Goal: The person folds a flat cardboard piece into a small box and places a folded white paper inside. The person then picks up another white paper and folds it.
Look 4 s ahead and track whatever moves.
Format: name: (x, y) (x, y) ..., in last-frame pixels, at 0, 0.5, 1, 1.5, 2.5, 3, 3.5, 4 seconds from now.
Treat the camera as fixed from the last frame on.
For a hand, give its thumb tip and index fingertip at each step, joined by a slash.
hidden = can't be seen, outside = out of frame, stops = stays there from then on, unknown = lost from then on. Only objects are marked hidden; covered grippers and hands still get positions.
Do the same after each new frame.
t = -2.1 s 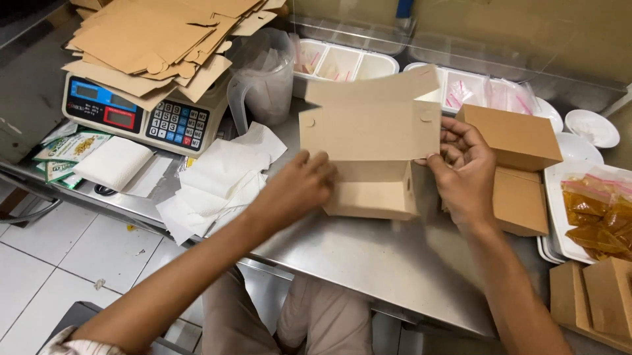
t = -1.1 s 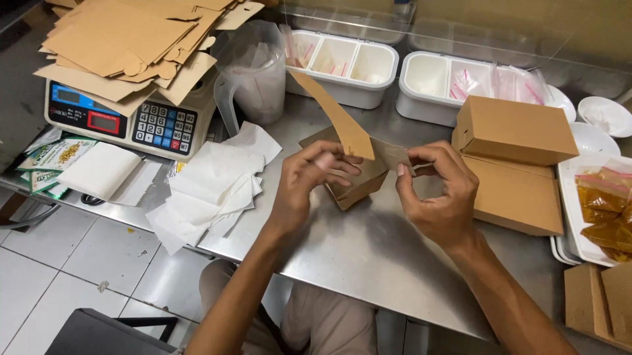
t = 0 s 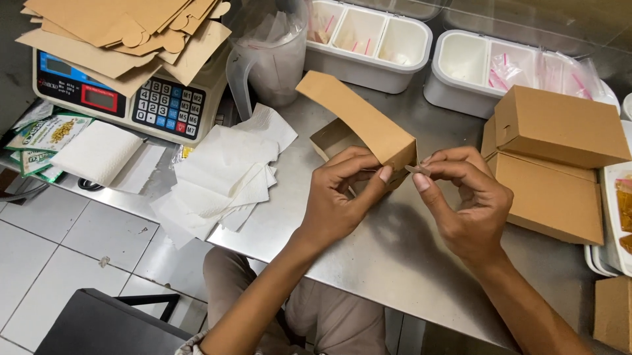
brown cardboard clamshell box: (360, 133) (358, 145) (356, 145) (351, 147) (361, 141) (363, 137) (402, 173) (408, 173)
left hand: (392, 172)/(394, 159) (398, 180)/(393, 170) (399, 181)/(391, 172) (405, 181)/(397, 171) (408, 183)/(365, 167) (397, 180)/(362, 189) (337, 174)/(308, 137) (361, 170)/(365, 157)
right hand: (418, 175)/(423, 166) (420, 175)/(421, 167) (410, 172)/(417, 163) (410, 180)/(412, 166) (400, 180)/(446, 166) (397, 181)/(439, 164) (469, 148)/(483, 132) (434, 200)/(414, 187)

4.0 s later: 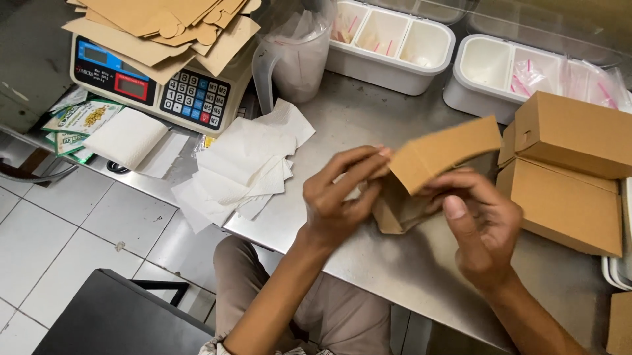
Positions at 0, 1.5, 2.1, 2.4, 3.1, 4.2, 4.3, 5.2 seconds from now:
brown cardboard clamshell box: (425, 173) (450, 167) (447, 168) (442, 169) (445, 168) (457, 177) (457, 188) (423, 182)
left hand: (377, 168)/(383, 154) (405, 188)/(414, 173) (407, 189)/(411, 174) (401, 181)/(402, 168) (403, 180)/(404, 171) (406, 187)/(402, 170) (398, 183)/(392, 169) (358, 153)/(344, 127)
right hand: (449, 200)/(429, 187) (432, 186)/(440, 181) (427, 190)/(433, 184) (427, 190)/(433, 185) (421, 190)/(427, 186) (425, 196)/(417, 189) (416, 201)/(410, 186) (381, 238)/(373, 234)

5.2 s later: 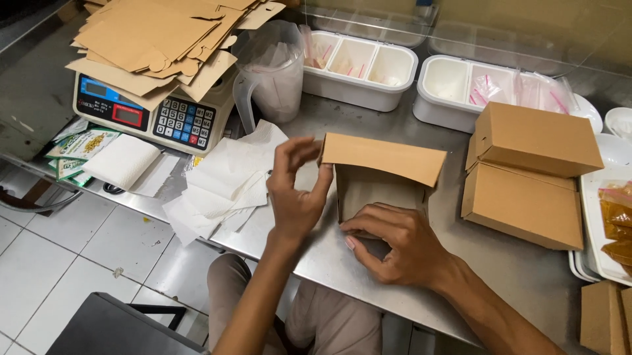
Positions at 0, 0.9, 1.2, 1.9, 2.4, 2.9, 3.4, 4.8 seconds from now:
brown cardboard clamshell box: (383, 182) (397, 166) (388, 164) (378, 138) (364, 128) (355, 140) (354, 124) (368, 117)
white paper napkin: (229, 172) (229, 172) (229, 172) (229, 172) (229, 172) (229, 172) (214, 152) (415, 162)
left hand: (326, 161)/(310, 138) (364, 103)/(350, 114) (373, 92)/(358, 114) (347, 91)/(346, 107) (327, 79)/(331, 94) (313, 75)/(329, 93) (304, 68)/(325, 87) (384, 149)/(395, 136)
right hand: (349, 236)/(342, 233) (349, 238)/(352, 241) (357, 214)/(353, 219) (351, 177)/(342, 185) (327, 165)/(321, 164) (204, 190)/(207, 181) (208, 145)/(212, 141) (464, 120)/(466, 129)

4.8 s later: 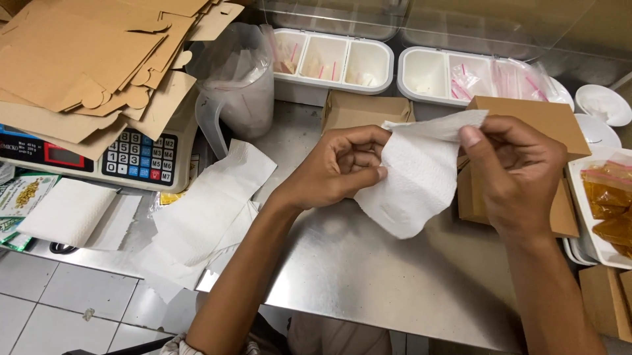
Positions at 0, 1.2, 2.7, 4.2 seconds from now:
white paper napkin: (415, 176) (427, 198) (423, 181) (436, 162)
left hand: (387, 173)/(399, 157) (392, 159)/(398, 161) (399, 168)/(406, 120) (404, 166)/(404, 102)
right hand: (466, 129)/(469, 138) (517, 130)/(495, 127) (470, 156)/(485, 132) (495, 140)/(504, 108)

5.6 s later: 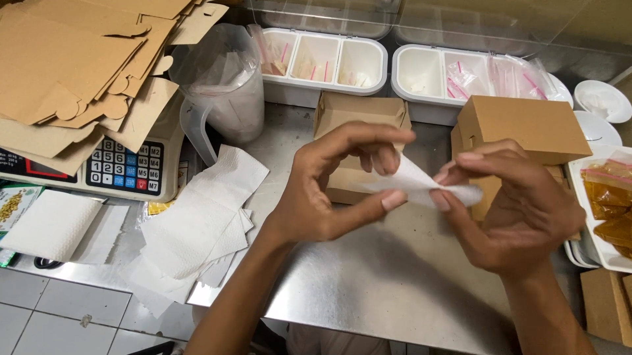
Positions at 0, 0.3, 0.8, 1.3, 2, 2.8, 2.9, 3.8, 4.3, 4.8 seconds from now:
brown cardboard clamshell box: (359, 143) (359, 143) (359, 143) (359, 143) (369, 157) (351, 217) (348, 219) (336, 225) (334, 224) (343, 221)
white paper napkin: (420, 185) (418, 211) (415, 210) (391, 195) (434, 149) (377, 237) (380, 237) (378, 242) (377, 236) (385, 231)
left hand: (402, 197)/(405, 138) (411, 207)/(414, 168) (406, 194)/(402, 181) (386, 151)/(383, 146) (344, 217)/(340, 201) (379, 302)/(374, 295) (380, 304)/(372, 297) (386, 294)/(385, 300) stops
right hand: (436, 185)/(466, 157) (435, 201)/(465, 179) (432, 196)/(445, 176) (415, 198)/(423, 213) (441, 164)/(447, 163) (389, 218)/(388, 218) (395, 217)/(395, 219) (391, 219)/(389, 213) (389, 213)/(391, 202) (404, 214)/(407, 197)

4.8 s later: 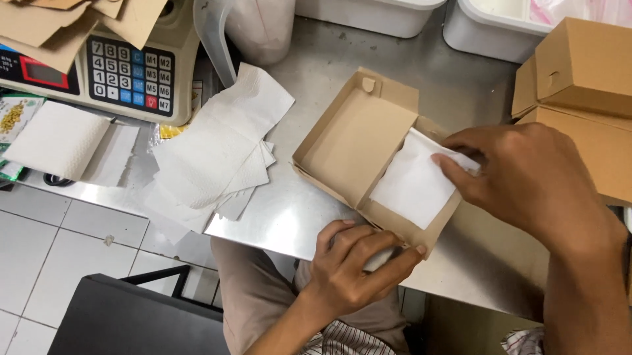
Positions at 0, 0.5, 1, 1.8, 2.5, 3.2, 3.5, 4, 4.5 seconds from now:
brown cardboard clamshell box: (380, 161) (375, 165) (366, 170) (364, 168) (363, 167) (361, 164) (363, 164) stops
white paper napkin: (419, 179) (407, 178) (401, 177) (404, 176) (392, 180) (392, 174) (395, 179) (406, 177) (406, 178)
left hand: (421, 247)/(421, 250) (416, 247)/(417, 253) (410, 245)/(423, 251) (419, 244)/(416, 243) (407, 235)/(399, 247) (405, 232)/(405, 246) (407, 233)/(401, 252) (400, 227)/(396, 249) (396, 225)/(395, 246)
right hand: (446, 161)/(450, 142) (438, 146)/(435, 136) (422, 150)/(425, 180) (424, 139)/(477, 190) (399, 164)/(414, 184) (381, 191)/(393, 172) (374, 188)/(384, 162) (437, 167)/(440, 139) (433, 163)/(447, 172)

